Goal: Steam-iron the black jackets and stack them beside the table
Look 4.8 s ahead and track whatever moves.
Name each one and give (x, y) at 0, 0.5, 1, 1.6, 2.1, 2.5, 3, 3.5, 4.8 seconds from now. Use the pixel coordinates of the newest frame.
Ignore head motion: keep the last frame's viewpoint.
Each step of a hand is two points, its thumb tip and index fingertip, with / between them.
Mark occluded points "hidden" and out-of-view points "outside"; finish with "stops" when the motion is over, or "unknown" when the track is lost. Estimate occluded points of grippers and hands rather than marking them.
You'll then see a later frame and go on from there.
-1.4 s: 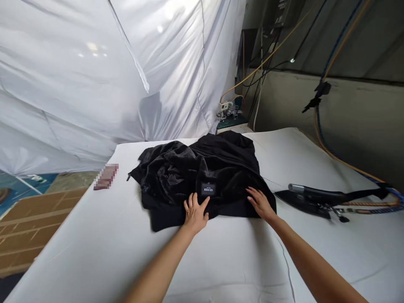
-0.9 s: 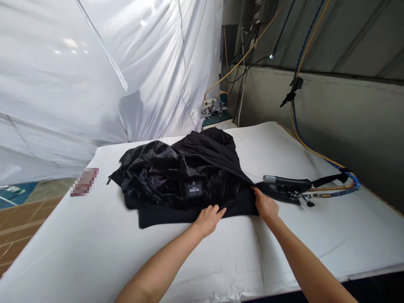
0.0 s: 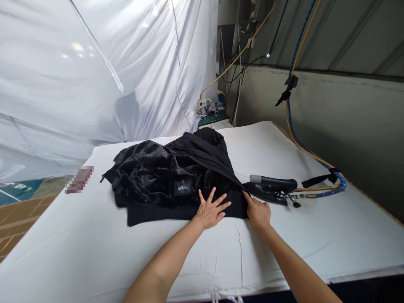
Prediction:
black steam iron: (271, 190) (271, 190) (274, 190) (237, 204) (233, 203) (229, 206) (215, 210) (205, 212) (174, 208)
left hand: (225, 214)/(232, 203) (227, 215)/(231, 201) (227, 214)/(230, 201) (181, 209)/(188, 209) (178, 212)/(175, 204) (191, 212)/(170, 201) (186, 211)/(169, 200) (172, 212)/(166, 201) (138, 190)/(131, 187)
right hand: (252, 203)/(243, 191) (234, 204)/(235, 192) (260, 182)/(266, 182) (224, 205)/(233, 199) (220, 199)/(230, 196) (216, 203)/(223, 194) (201, 208)/(209, 199) (189, 211)/(198, 201) (157, 202)/(173, 196)

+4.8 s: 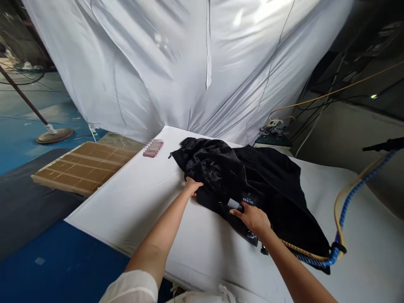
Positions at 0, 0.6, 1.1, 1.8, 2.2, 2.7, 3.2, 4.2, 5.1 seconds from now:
black steam iron: (243, 221) (239, 218) (229, 210) (215, 204) (202, 197) (230, 215) (232, 220) (227, 214) (261, 243)
left hand: (202, 184)/(194, 177) (199, 194)/(206, 190) (198, 193)/(201, 180) (188, 172)/(192, 167) (177, 171)/(184, 167) (187, 186)/(190, 185) (190, 193)/(195, 192) (185, 188)/(189, 182) (193, 194)/(201, 193)
right hand: (232, 208)/(240, 208) (228, 206)/(237, 206) (217, 197)/(226, 199) (205, 191)/(213, 192) (190, 187)/(199, 188) (219, 195)/(229, 202) (221, 206)/(228, 202) (215, 199)/(224, 200) (246, 230)/(253, 226)

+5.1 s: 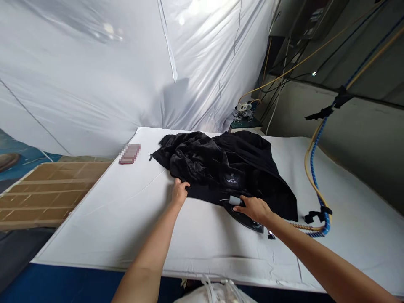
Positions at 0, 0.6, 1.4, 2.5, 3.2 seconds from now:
black steam iron: (247, 214) (257, 206) (273, 217) (316, 229) (306, 222)
left hand: (181, 189)/(189, 186) (180, 189)/(187, 182) (215, 187)/(221, 182) (218, 185)/(221, 179) (249, 187)/(248, 188)
right hand: (234, 206)/(240, 201) (243, 192)/(251, 189) (257, 202)/(265, 201) (296, 206)/(305, 213) (286, 207)/(292, 208)

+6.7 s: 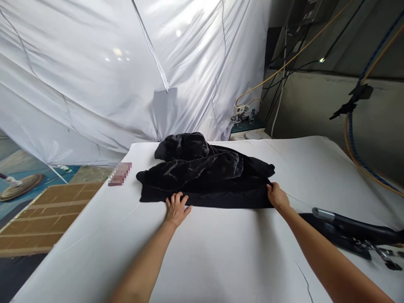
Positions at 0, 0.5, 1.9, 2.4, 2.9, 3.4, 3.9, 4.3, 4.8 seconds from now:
black jacket: (203, 175) (206, 178) (205, 193) (207, 196) (208, 196) (206, 193) (207, 191) (209, 189) (210, 187)
black steam iron: (344, 233) (344, 233) (344, 233) (342, 235) (318, 239) (279, 234) (281, 237) (278, 237) (262, 229)
left hand: (189, 206)/(188, 198) (179, 202)/(188, 197) (258, 240)/(255, 219) (264, 245)/(252, 212) (231, 225)/(230, 221) (190, 224)/(189, 221) (194, 223)/(188, 210) (197, 227)/(187, 209) (198, 228)/(186, 208)

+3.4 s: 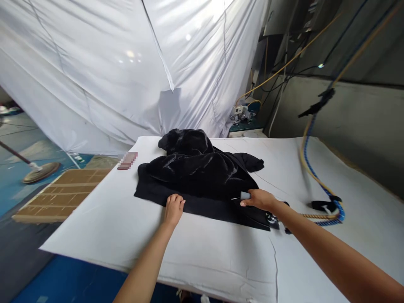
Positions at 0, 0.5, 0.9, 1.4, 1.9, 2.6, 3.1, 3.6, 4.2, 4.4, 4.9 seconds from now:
black jacket: (199, 178) (199, 177) (201, 176) (203, 174) (204, 176) (200, 173) (177, 171) (175, 168) (173, 164) (177, 166) (180, 167)
black steam iron: (256, 211) (257, 213) (255, 213) (242, 206) (244, 209) (205, 202) (179, 199) (173, 196) (172, 197) (170, 195) (164, 197)
left hand: (183, 201)/(183, 200) (187, 201)/(183, 192) (190, 205)/(182, 191) (190, 206)/(182, 191) (189, 206)/(180, 191) (172, 202)/(171, 190) (141, 179)/(142, 175) unknown
right hand: (240, 201)/(249, 199) (242, 203)/(247, 201) (240, 205)/(246, 202) (226, 199)/(234, 196) (227, 201)/(234, 199) (190, 195)/(199, 193) (165, 192)/(178, 189) (161, 186)/(173, 189) (160, 187)/(174, 186) (158, 187)/(171, 184) (154, 190)/(162, 186)

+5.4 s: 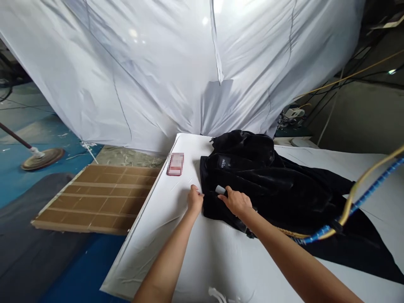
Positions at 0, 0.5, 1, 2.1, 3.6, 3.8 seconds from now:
black jacket: (275, 189) (276, 193) (277, 196) (272, 190) (282, 200) (286, 202)
black steam iron: (233, 213) (240, 211) (227, 218) (209, 205) (278, 234) (300, 246)
left hand: (202, 195)/(199, 189) (201, 204)/(205, 199) (198, 202)/(197, 195) (180, 187)/(185, 180) (200, 214)/(198, 212) (199, 214)/(199, 211)
right hand: (219, 195)/(226, 193) (226, 191)/(234, 191) (214, 203)/(222, 200) (194, 192)/(204, 190) (262, 213)/(268, 213) (283, 219)/(289, 220)

